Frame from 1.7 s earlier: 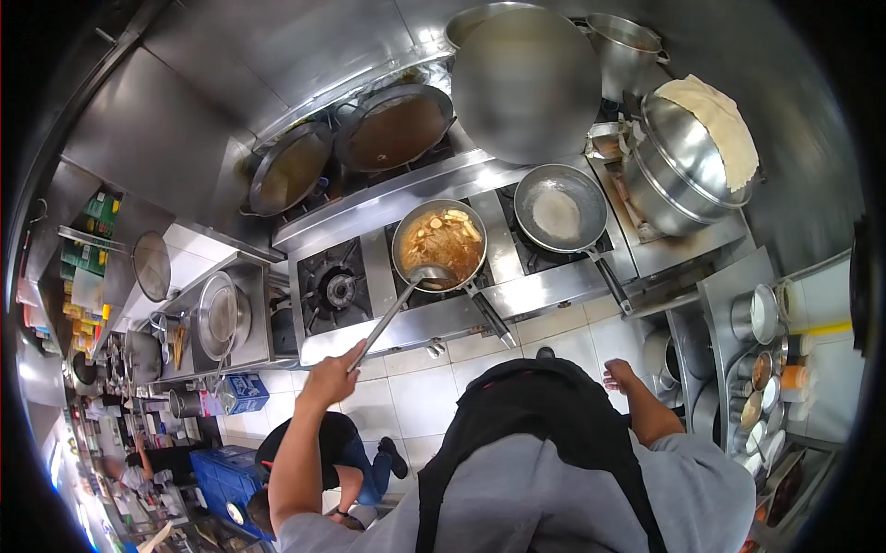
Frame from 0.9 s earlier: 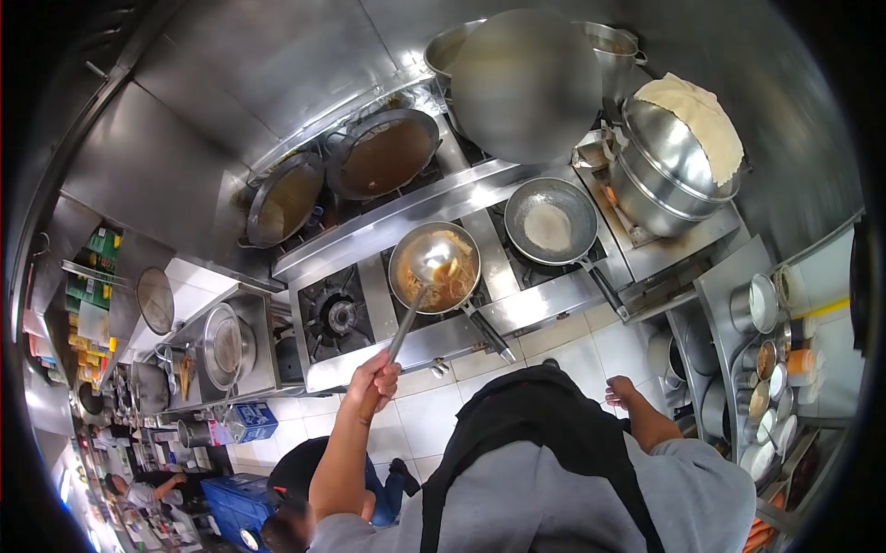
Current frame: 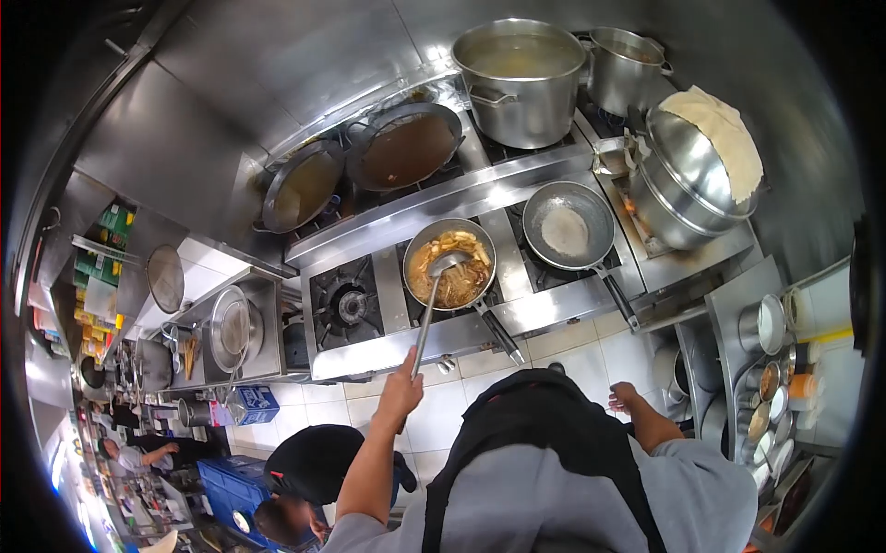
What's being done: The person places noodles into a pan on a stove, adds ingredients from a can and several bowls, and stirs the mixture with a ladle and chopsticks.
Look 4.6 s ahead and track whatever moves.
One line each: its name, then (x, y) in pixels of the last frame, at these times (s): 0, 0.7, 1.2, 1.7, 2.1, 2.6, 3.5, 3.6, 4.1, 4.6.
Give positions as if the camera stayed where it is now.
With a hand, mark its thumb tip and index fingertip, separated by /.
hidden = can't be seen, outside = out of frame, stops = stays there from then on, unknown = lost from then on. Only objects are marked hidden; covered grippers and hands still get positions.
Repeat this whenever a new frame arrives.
steel ladle with wooden handle: (429, 311) (436, 315) (427, 314) (446, 315) (459, 308) (430, 311) (429, 324) (431, 339) (423, 349) (429, 335)
left hand: (420, 378)/(412, 345) (435, 379)/(422, 351) (431, 375)/(420, 345) (458, 365)/(443, 342) (461, 347)/(464, 336) (417, 337)/(419, 340) (439, 382)/(427, 354) (438, 388)/(425, 361) (433, 395)/(422, 371) (434, 369)/(427, 353)
right hand: (609, 386)/(608, 387) (596, 368)/(595, 370) (515, 346)/(511, 346) (520, 342)/(517, 345) (593, 365)/(593, 366) (613, 389)/(615, 389) (605, 384)/(605, 385) (579, 374)/(578, 375) (604, 349)/(604, 349) (601, 372)/(601, 373)

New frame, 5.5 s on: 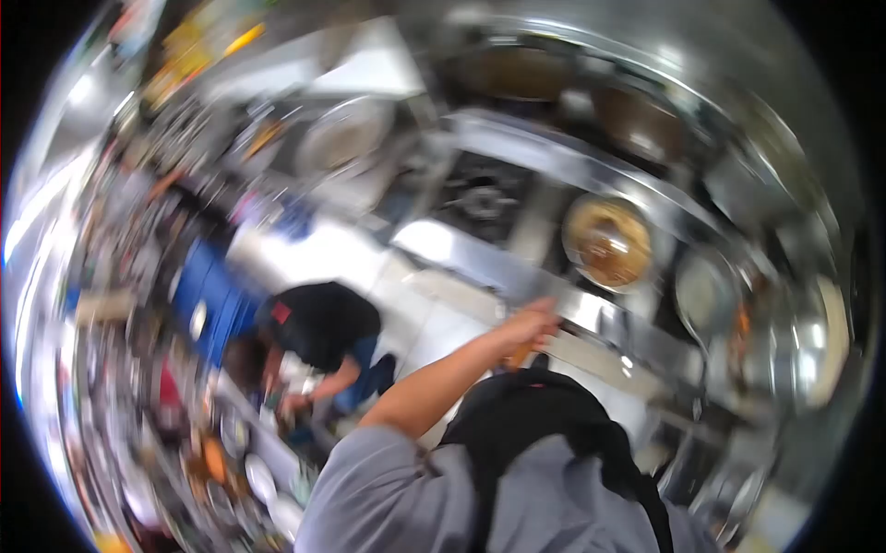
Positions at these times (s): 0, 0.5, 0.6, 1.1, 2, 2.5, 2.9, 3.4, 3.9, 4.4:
steel ladle with wooden handle: (566, 290) (548, 282) (527, 274) (276, 182) (269, 173) (327, 195) (459, 322) (470, 408) (481, 447) (553, 461)
left hand: (553, 319)/(557, 308) (543, 298)/(550, 286) (518, 293)/(527, 281) (245, 221)/(259, 210) (276, 190)/(281, 181) (306, 249)/(327, 238) (462, 374)/(464, 369) (489, 448)/(487, 445) (505, 481)/(502, 477) (573, 476)/(569, 488)
right hand: (593, 428)/(593, 421) (557, 379)/(551, 373) (561, 373)/(556, 367) (539, 388)/(540, 386) (522, 406)/(530, 413) (559, 398)/(562, 396) (582, 383)/(582, 392) (601, 393)/(598, 403) (656, 416)/(647, 425) (700, 372)/(695, 378)

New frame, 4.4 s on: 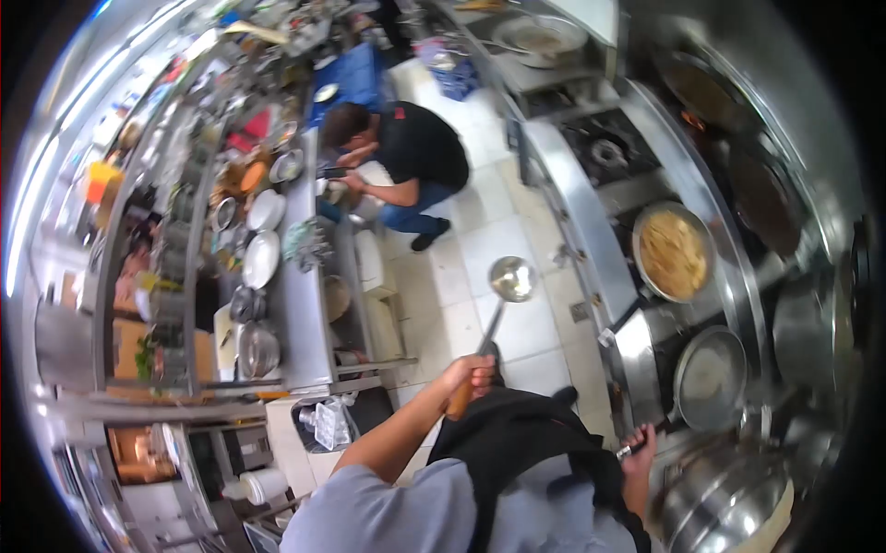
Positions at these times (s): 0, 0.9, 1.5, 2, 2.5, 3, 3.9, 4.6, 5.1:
steel ladle with wooden handle: (491, 329) (442, 260) (424, 155) (434, 94) (435, 96) (433, 107) (473, 181) (848, 319) (852, 345)
gray frying pan with worn pale center: (710, 379) (692, 219) (483, 21) (465, 5) (505, 11) outside (667, 194) (744, 417) (769, 409)
left hand: (492, 362)/(479, 367) (446, 288)/(433, 295) (413, 179)/(415, 182) (416, 112)/(420, 114) (417, 110)/(420, 113) (412, 124)/(415, 125) (415, 204)/(426, 206) (828, 324)/(827, 320) unknown
right hand: (652, 428)/(645, 429) (653, 334)/(656, 336) (472, 51)/(481, 51) (450, 16)/(458, 20) (479, 3)/(480, 9) (473, 11)/(482, 11) (580, 283)/(580, 304) (650, 476)/(644, 486) (693, 468)/(685, 477)

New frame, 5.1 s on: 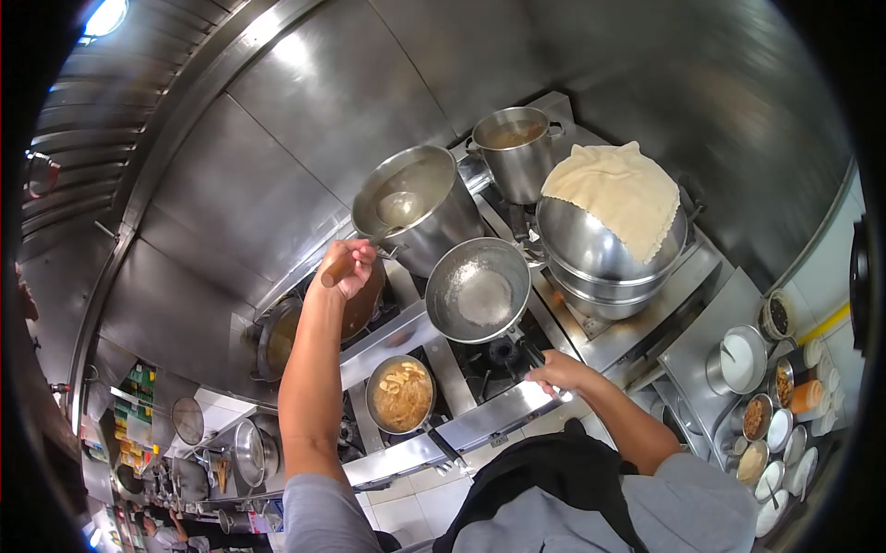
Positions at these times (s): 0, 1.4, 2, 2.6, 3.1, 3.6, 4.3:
steel ladle with wooden handle: (371, 242) (364, 242) (362, 236) (392, 326) (377, 303) (366, 246) (381, 313)
gray frying pan with worn pale center: (478, 290) (472, 282) (469, 281) (459, 286) (471, 294) (475, 299) (495, 328)
left hand: (364, 243)/(368, 246) (356, 290)/(356, 273) (346, 234)/(344, 240) (351, 356)/(376, 348) (364, 372)/(358, 332) (358, 251)/(355, 255) (345, 347)/(359, 344)
right hand: (528, 379)/(539, 382) (520, 393)/(531, 389) (517, 383)/(527, 381) (511, 388)/(520, 387) (527, 400)/(538, 396) (532, 399)/(541, 396) (541, 410)/(544, 407)

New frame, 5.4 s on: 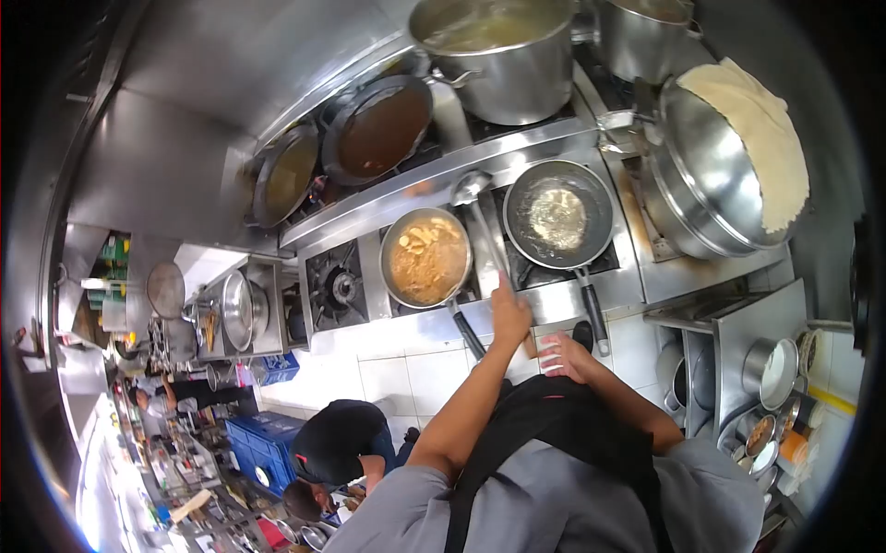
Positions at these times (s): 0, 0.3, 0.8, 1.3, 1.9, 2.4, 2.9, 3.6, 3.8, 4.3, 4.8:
steel ladle with wooden handle: (490, 246) (485, 272) (517, 257) (498, 261) stops
yellow long-neck lighter: hidden hidden hidden hidden (531, 289) (536, 281) (536, 280) (531, 279) (534, 281) (538, 280) (515, 327)
left hand: (520, 302)/(502, 275) (273, 327)/(266, 314) (167, 296)/(163, 283) (179, 358)/(169, 347) (529, 304)/(530, 301) (546, 287)/(544, 289) (547, 283)/(545, 286) (543, 283)/(540, 288) (545, 284)/(544, 289) (549, 280)/(551, 288) (527, 341)/(527, 334)
right hand: (559, 337)/(547, 350) (528, 332)/(517, 338) (534, 350)/(532, 342) (519, 324)/(523, 319) (563, 394)/(574, 385) (612, 436)/(615, 433) (599, 406)/(602, 402) (602, 421)/(605, 417) (595, 420)/(598, 417) (602, 424)/(604, 421) (604, 425)/(607, 422)

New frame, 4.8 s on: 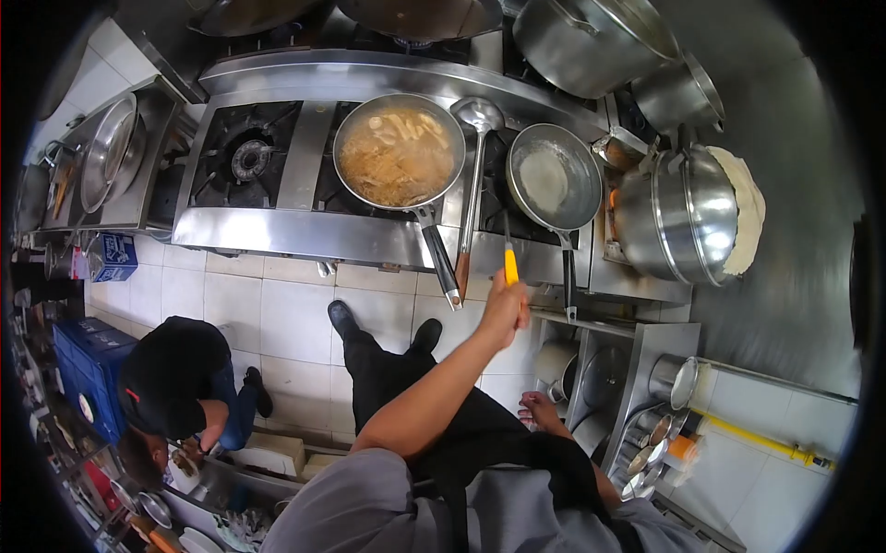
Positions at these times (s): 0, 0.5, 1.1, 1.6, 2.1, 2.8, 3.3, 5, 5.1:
yellow long-neck lighter: (509, 264) (506, 218) (408, 226) hidden hidden hidden hidden outside hidden
left hand: (524, 283)/(519, 276) (507, 209)/(509, 214) (464, 274)/(461, 225) unknown
right hand: (523, 400)/(522, 397) (523, 391)/(522, 388) (561, 270)/(527, 239) unknown

